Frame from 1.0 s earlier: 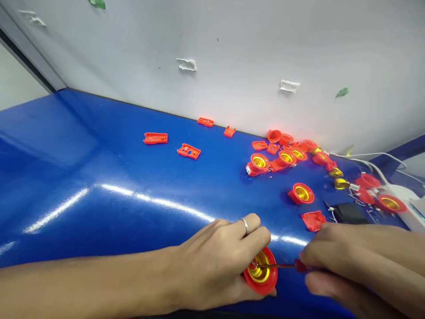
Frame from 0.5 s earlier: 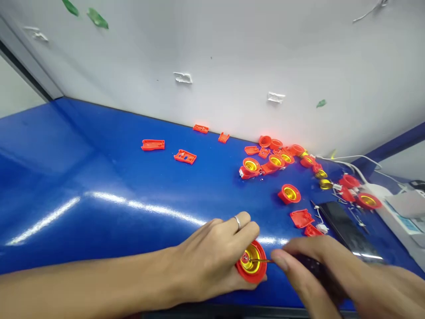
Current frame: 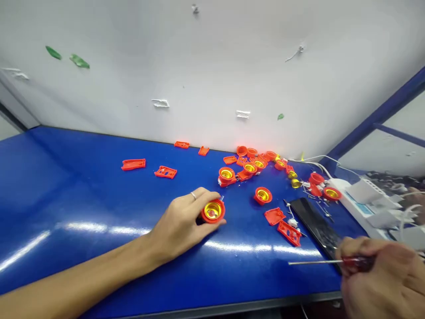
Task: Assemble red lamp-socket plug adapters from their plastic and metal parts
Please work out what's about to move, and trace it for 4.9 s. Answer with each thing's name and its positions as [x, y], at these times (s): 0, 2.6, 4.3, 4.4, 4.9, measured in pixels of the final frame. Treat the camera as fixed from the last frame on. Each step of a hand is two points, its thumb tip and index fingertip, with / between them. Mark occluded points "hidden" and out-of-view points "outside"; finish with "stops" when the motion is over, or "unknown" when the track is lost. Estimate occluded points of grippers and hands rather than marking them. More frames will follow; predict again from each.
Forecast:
red lamp-socket plug adapter with gold socket: [212, 212] [216, 225] [194, 200] stops
screwdriver with dark red handle: [342, 261] [325, 242] hidden hidden [261, 251]
red housing half with round hole: [290, 233] [290, 233] [254, 236] [249, 235] [244, 234]
white switch with wires and prong: [292, 222] [292, 222] hidden [276, 237] [247, 244]
left hand: [221, 218]/[221, 200] [229, 234]/[234, 225] [247, 240]/[262, 234] [247, 240]/[254, 233] [241, 242]/[242, 236]
right hand: [382, 239]/[360, 254] [330, 241]/[333, 267] unknown

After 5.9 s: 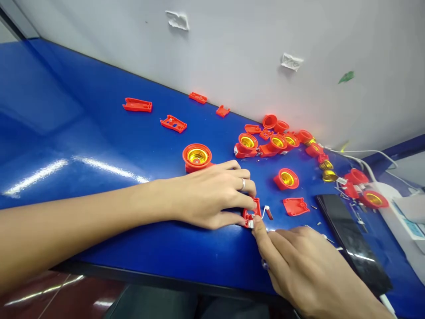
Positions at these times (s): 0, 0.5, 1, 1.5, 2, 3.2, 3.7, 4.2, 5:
screwdriver with dark red handle: [265, 263] [255, 266] [284, 257] [285, 246] [283, 244] [292, 277] hidden hidden [292, 233]
red housing half with round hole: [252, 213] [249, 213] [249, 214] [253, 213] [269, 211] [266, 241] [273, 240] [270, 220] [263, 209]
white switch with wires and prong: [252, 223] [249, 225] [251, 224] [252, 221] [256, 220] [267, 243] [272, 250] [267, 239] [247, 213]
left hand: [248, 222]/[255, 217] [248, 222]/[251, 219] [247, 227]/[253, 220] [256, 225]/[257, 216] [258, 218]/[261, 218] [273, 244]/[275, 248] [261, 240]/[263, 257] [267, 229]/[272, 211] [254, 215]/[262, 205]
right hand: [273, 250]/[252, 225] [271, 258]/[251, 230] [266, 234]/[259, 224] [277, 231]/[257, 220] [275, 226]/[260, 225] [277, 253]/[260, 243] unknown

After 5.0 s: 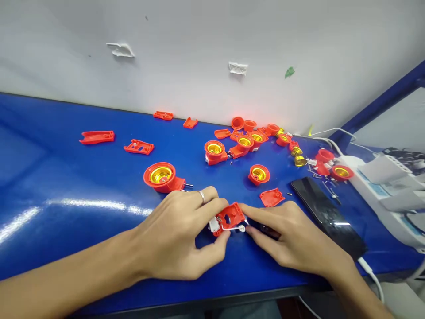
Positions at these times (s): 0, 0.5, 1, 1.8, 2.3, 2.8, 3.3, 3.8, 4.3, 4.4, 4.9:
screwdriver with dark red handle: [267, 230] [332, 218] [314, 214] [293, 233] [273, 251] [263, 263] [269, 276] [270, 254] [237, 239] [234, 232] [234, 249]
red housing half with round hole: [228, 218] [231, 222] [233, 226] [232, 226] [234, 232] [232, 234] [227, 232] [229, 238] [234, 231] [231, 228] [225, 219]
white switch with wires and prong: [214, 225] [218, 223] [221, 221] [221, 216] [223, 221] [223, 222] [222, 218] [225, 222] [223, 227] [221, 228] [239, 223]
metal prong with white collar and lead: [299, 220] [299, 220] [296, 204] [298, 192] [243, 231] [241, 237] [243, 244] [247, 229] hidden hidden hidden
right hand: [250, 228]/[233, 212] [314, 213]/[303, 206] [302, 210]/[299, 206] [302, 197]/[305, 203] [257, 240]/[249, 237] [259, 251]/[241, 236] [262, 258]/[245, 245] [264, 244]/[250, 230] [221, 231]/[237, 238] [219, 228]/[237, 240] [224, 236]/[228, 259]

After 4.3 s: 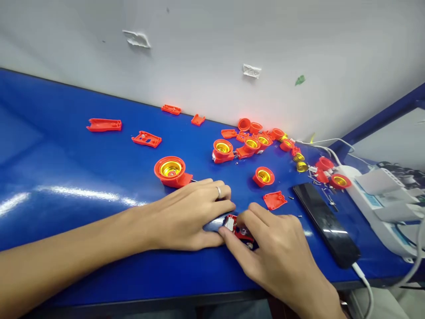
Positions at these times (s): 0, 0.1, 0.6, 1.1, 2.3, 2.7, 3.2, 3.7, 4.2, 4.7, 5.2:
screwdriver with dark red handle: [244, 236] [241, 230] [244, 245] [307, 233] [313, 269] [246, 292] [244, 309] [235, 302] [219, 300] [226, 284] [272, 270]
red housing half with round hole: [239, 229] [236, 226] [232, 216] [229, 204] stops
solid red housing half: [274, 200] [274, 200] [274, 200] [274, 200] [228, 248] [226, 251] [223, 254] [223, 253] [220, 255] [218, 254] [226, 242]
white switch with wires and prong: [230, 223] [228, 225] [248, 220] [272, 214] [284, 245] [224, 265] [220, 275] [219, 270] [220, 268] [220, 268] [229, 252]
left hand: [226, 229]/[234, 217] [227, 227]/[227, 222] [226, 223]/[227, 220] [228, 215]/[213, 206] [226, 268]/[220, 242] [219, 275]/[214, 247] [218, 285]/[210, 248] [219, 283]/[208, 251] [222, 271]/[205, 249] [221, 277]/[208, 251] [223, 262]/[214, 246]
right hand: [229, 227]/[243, 235] [227, 224]/[243, 238] [234, 231]/[237, 254] [267, 221]/[269, 229] [290, 262]/[278, 234] [236, 275]/[223, 260] [235, 277]/[223, 272] [232, 284]/[223, 280] [229, 284]/[223, 304] [228, 280]/[223, 296] [241, 275]/[235, 245]

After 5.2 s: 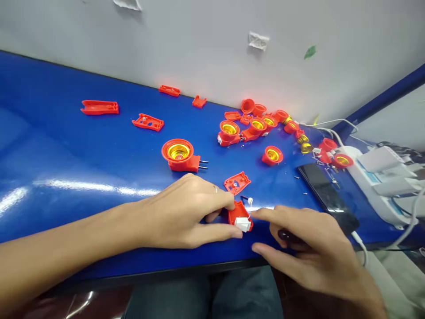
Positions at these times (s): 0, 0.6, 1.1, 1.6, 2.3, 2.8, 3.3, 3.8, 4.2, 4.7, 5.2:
screwdriver with dark red handle: [287, 236] [311, 218] [288, 222] [288, 219] [287, 210] [289, 240] [277, 236] [280, 234] [276, 233] stops
solid red housing half: [239, 216] [241, 210] [237, 209] [232, 215] [232, 223] [233, 224] [226, 216] [234, 227] hidden hidden hidden
white switch with wires and prong: [242, 224] [233, 217] [221, 206] [220, 201] hidden hidden [219, 204] hidden hidden hidden hidden
metal prong with white collar and lead: [263, 209] [263, 209] [260, 201] [260, 211] [244, 204] [250, 220] [248, 223] [254, 225] stops
left hand: [238, 233]/[227, 220] [228, 221]/[230, 226] [224, 216]/[228, 218] [208, 206]/[232, 206] [251, 199]/[252, 216] [219, 207]/[225, 214] [220, 212]/[227, 196] [224, 212]/[222, 218] [215, 212]/[221, 221] [219, 210]/[221, 218] [223, 210]/[222, 218]
right hand: [256, 243]/[250, 217] [280, 216]/[275, 206] [267, 217]/[259, 214] [271, 213]/[254, 211] [244, 203]/[228, 203] [264, 225]/[258, 225] [259, 228]/[259, 240] [266, 226]/[259, 230] [263, 228]/[259, 232] stops

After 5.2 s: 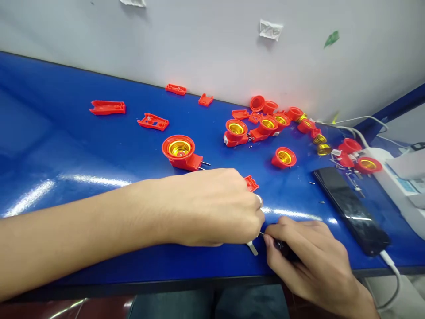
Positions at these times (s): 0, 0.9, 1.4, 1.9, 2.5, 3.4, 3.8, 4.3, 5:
screwdriver with dark red handle: [286, 250] hidden hidden hidden [282, 269] [274, 253] [271, 253] [270, 251] [283, 240]
solid red housing half: hidden [245, 232] [238, 240] [237, 232] [235, 224] [236, 224] [236, 224] [251, 226] [253, 221]
white switch with wires and prong: hidden hidden hidden hidden [230, 210] [228, 212] [229, 213] [235, 206] [243, 196]
metal prong with white collar and lead: [262, 233] hidden hidden hidden [257, 239] [251, 230] [252, 230] hidden hidden
left hand: [227, 216]/[226, 226] [241, 219]/[237, 222] [242, 219]/[238, 231] [246, 223]/[243, 235] [224, 221]/[221, 207] [227, 221]/[222, 210] [226, 218]/[222, 210] [230, 231]/[229, 239] [244, 238]/[233, 234]

